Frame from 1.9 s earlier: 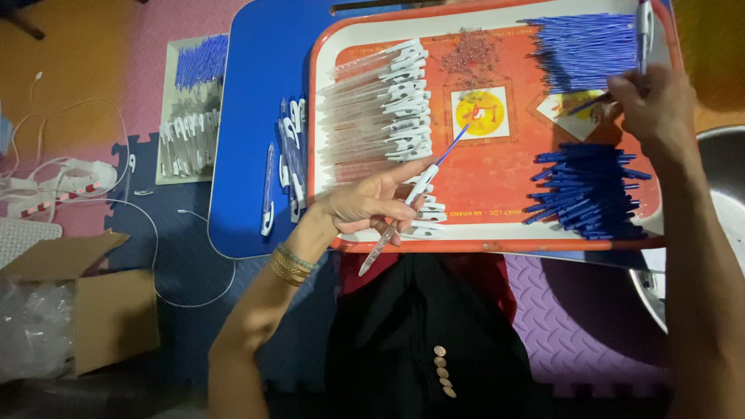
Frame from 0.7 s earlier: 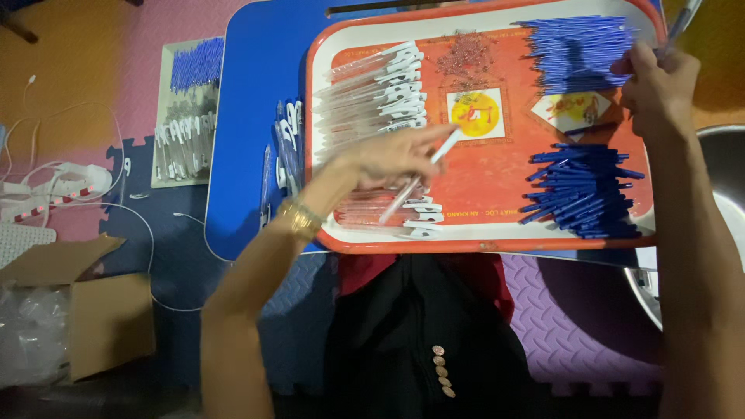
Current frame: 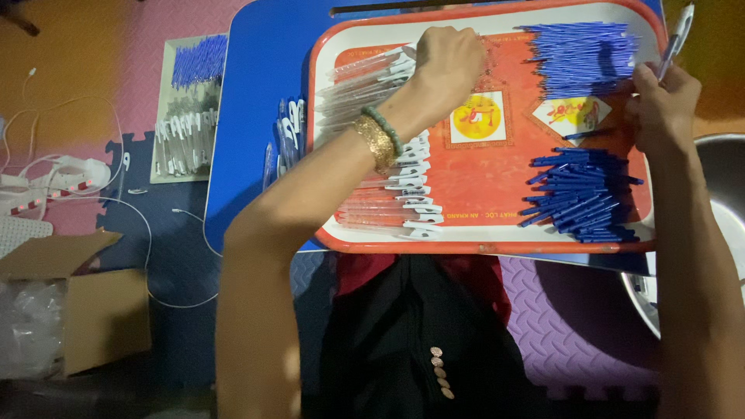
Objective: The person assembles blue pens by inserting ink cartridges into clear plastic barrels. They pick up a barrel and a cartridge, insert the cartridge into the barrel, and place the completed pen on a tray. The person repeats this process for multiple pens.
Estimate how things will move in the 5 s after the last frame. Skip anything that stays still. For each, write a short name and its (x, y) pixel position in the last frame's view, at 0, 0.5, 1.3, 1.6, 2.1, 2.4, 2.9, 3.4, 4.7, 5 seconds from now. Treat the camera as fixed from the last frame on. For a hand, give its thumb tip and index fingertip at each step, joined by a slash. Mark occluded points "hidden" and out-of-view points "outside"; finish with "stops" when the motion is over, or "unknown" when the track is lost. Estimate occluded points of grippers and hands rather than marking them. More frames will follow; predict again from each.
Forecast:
assembled blue click pen: (672, 52) (666, 82) (633, 114) (609, 132) (504, 130) (463, 155) (459, 168) (535, 167) (532, 186) (505, 115)
clear pen barrel with white clip: (413, 56) (373, 170) hidden hidden hidden hidden hidden hidden hidden hidden
clear pen barrel with white clip: (269, 172) (269, 172) (267, 198) (256, 197) (298, 152) (363, 162) (399, 219) (404, 200) (406, 200) (407, 210)
dark blue pen plunger: hidden hidden hidden hidden (388, 195) (400, 182) (418, 161) (436, 140) (442, 136) (460, 146)
left hand: (438, 78)/(459, 84) (385, 175)/(389, 163) (271, 174)/(262, 156) (264, 198)/(262, 180) (336, 151)/(327, 134) (386, 167)/(367, 161) (420, 223)/(429, 209) (423, 197)/(432, 175) (431, 198)/(436, 171) (438, 207)/(452, 163)
right hand: (639, 66)/(643, 82) (636, 86)/(640, 85) (617, 106)/(582, 141) (599, 117)/(563, 151) (469, 158)/(448, 159) (434, 170)/(425, 161) (438, 182)/(443, 183) (483, 161)/(487, 166) (439, 175)/(445, 176) (461, 139)/(441, 136)

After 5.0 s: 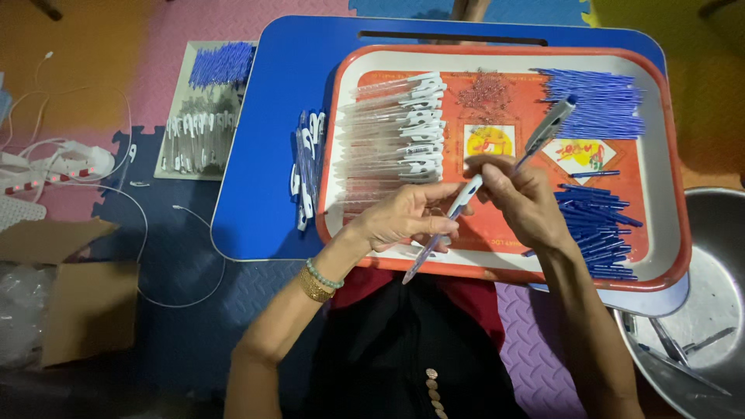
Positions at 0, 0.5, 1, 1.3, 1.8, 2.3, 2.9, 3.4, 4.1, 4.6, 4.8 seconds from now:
assembled blue click pen: (530, 149) (561, 132) (652, 137) (659, 172) (632, 200) (538, 190) (542, 188) (570, 180) (627, 170) (693, 129) (682, 131)
clear pen barrel with white clip: (442, 229) (444, 255) (433, 258) (432, 261) (439, 241) (446, 221) (437, 199) (434, 191) (454, 160) (467, 123) (464, 121)
dark blue pen plunger: (483, 173) (499, 182) (579, 183) hidden hidden hidden hidden hidden hidden hidden hidden
thin blue ink cartridge: hidden hidden hidden hidden hidden (446, 224) (444, 198) (494, 177) (526, 166) (607, 142) (602, 141)
left hand: (457, 230)/(472, 189) (457, 258)/(479, 198) (446, 257)/(469, 202) (446, 258)/(470, 205) (462, 232)/(481, 189) (489, 213)/(495, 183) (472, 189)/(482, 175) (448, 189)/(465, 172) (481, 182)/(455, 172) (486, 132)/(491, 112) (482, 127)/(485, 119)
right hand: (485, 167)/(465, 162) (530, 146)/(515, 159) (608, 155)/(596, 159) (631, 196)/(618, 208) (606, 174)/(569, 184) (496, 179)/(483, 185) (505, 185)/(487, 178) (527, 173)/(519, 177) (577, 157)/(568, 163) (650, 123)/(641, 129) (645, 129)/(635, 134)

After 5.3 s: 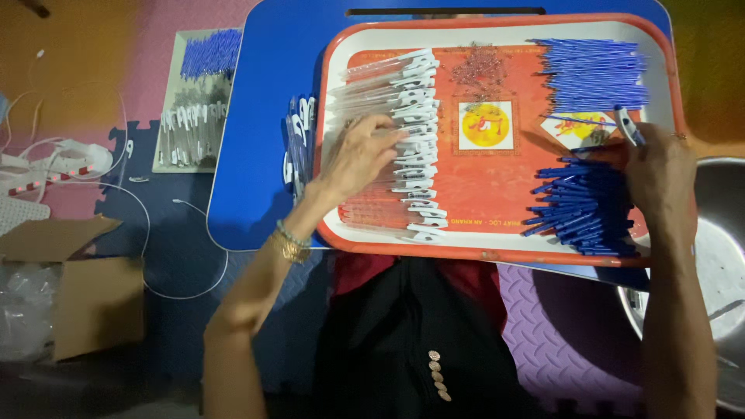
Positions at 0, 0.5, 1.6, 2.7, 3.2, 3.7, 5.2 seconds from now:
assembled blue click pen: (634, 137) (628, 138) (626, 139) (669, 144) (506, 168) (564, 174) (483, 273)
clear pen barrel with white clip: hidden hidden hidden (285, 143) (401, 196) (424, 216) (426, 214)
dark blue pen plunger: hidden hidden hidden hidden (456, 167) (445, 153) (440, 148)
left hand: (397, 151)/(408, 137) (448, 220)/(452, 191) (397, 214)/(387, 170) (303, 153)/(301, 148) (412, 201)/(417, 191) (430, 217)/(440, 197) (433, 208)/(436, 185)
right hand: (638, 141)/(627, 139) (636, 145)/(628, 131) (635, 146)/(628, 132) (659, 128)/(661, 128) (462, 165)/(452, 151) (526, 143)/(493, 143) (437, 210)/(439, 214)

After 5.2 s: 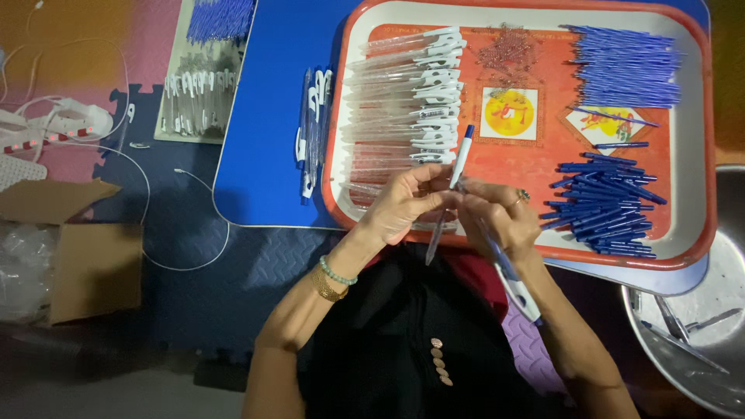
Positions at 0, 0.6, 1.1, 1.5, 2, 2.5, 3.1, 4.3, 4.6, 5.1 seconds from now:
assembled blue click pen: (503, 265) (558, 133) (677, 129) (697, 166) (570, 128) (621, 129) (696, 108) (530, 170) (546, 197) (495, 187)
clear pen barrel with white clip: (448, 200) (453, 227) (461, 245) (464, 230) (486, 136) (470, 98) (499, 97) (408, 139) hidden hidden
dark blue pen plunger: (469, 133) (499, 171) (584, 174) hidden hidden hidden hidden hidden hidden hidden
thin blue ink cartridge: hidden hidden (449, 258) (452, 239) (498, 188) (541, 139) (602, 124) (636, 95) stops
dark blue pen plunger: hidden hidden hidden hidden hidden (524, 151) (524, 151) (543, 149) (557, 177) (546, 185)
clear pen barrel with white clip: hidden hidden hidden hidden hidden hidden hidden hidden (403, 168) (375, 171)
left hand: (457, 195)/(460, 171) (463, 229)/(482, 184) (475, 244)/(504, 193) (483, 230)/(508, 187) (508, 167)/(504, 157) (489, 89)/(478, 106) (496, 81)/(492, 100) (411, 155)/(426, 130) (421, 191)/(436, 174) (397, 167)/(379, 150)
right hand: (460, 197)/(463, 202) (498, 162)/(488, 170) (620, 143)/(613, 153) (668, 190)/(711, 134) (546, 144)/(522, 145) (577, 158)/(564, 157) (643, 132)/(634, 130) (540, 165)/(516, 156) (556, 198)/(543, 187) (493, 191)/(487, 177)

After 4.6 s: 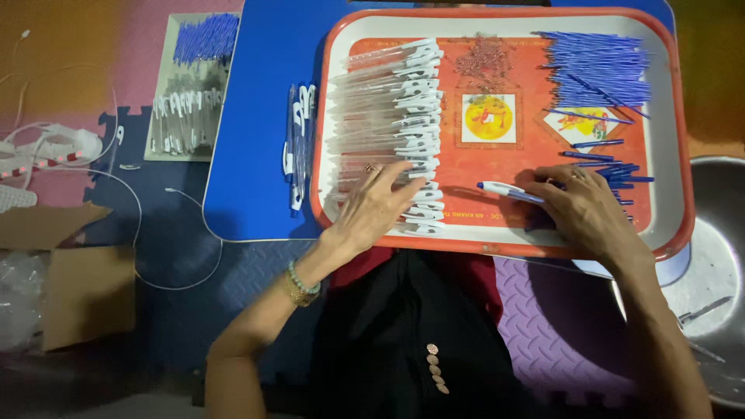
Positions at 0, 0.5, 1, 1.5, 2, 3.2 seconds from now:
assembled blue click pen: (530, 198) (480, 190) (446, 184) (457, 173) (452, 180) (517, 179)
clear pen barrel with white clip: (390, 177) (363, 182) (383, 193) (383, 193) (383, 193) hidden
assembled blue click pen: hidden hidden (290, 144) (296, 166) (285, 154) (383, 165)
left hand: (409, 199)/(422, 181) (382, 177)/(364, 162) (309, 164)/(295, 141) (297, 153)/(287, 135) (289, 151)/(278, 137) (412, 174)/(410, 162)
right hand: (540, 199)/(526, 188) (478, 195)/(471, 182) (433, 207)/(436, 182) (436, 193)/(433, 171) (438, 196)/(438, 178) (461, 180)/(439, 170)

